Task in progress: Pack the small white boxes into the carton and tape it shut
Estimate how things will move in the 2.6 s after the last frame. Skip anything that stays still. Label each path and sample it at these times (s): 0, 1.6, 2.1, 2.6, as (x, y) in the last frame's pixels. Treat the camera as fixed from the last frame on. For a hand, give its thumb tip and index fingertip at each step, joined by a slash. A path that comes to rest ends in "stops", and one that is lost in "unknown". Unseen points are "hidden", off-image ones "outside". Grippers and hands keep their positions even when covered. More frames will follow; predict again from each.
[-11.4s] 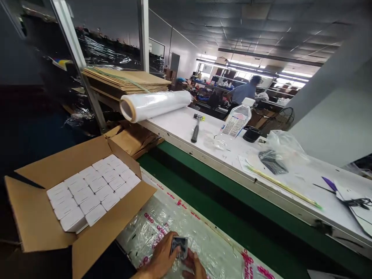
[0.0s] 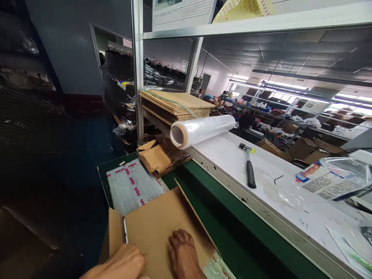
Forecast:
brown cardboard carton: (158, 237) (168, 230) (164, 230) (165, 234)
right hand: (175, 244)/(170, 241) (220, 234)/(223, 220) (204, 249)/(203, 244) (184, 258)/(195, 245)

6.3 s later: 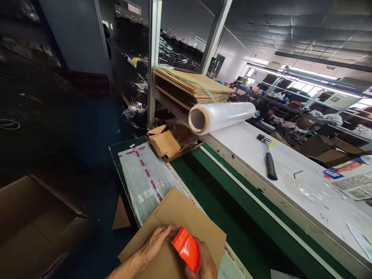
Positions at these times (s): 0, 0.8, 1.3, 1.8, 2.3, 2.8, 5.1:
brown cardboard carton: (173, 240) (175, 240) (176, 239) (175, 243) (179, 248) (178, 238) (177, 223)
orange tape dispenser: (187, 247) (179, 245) (174, 243) (176, 245) outside outside (190, 225)

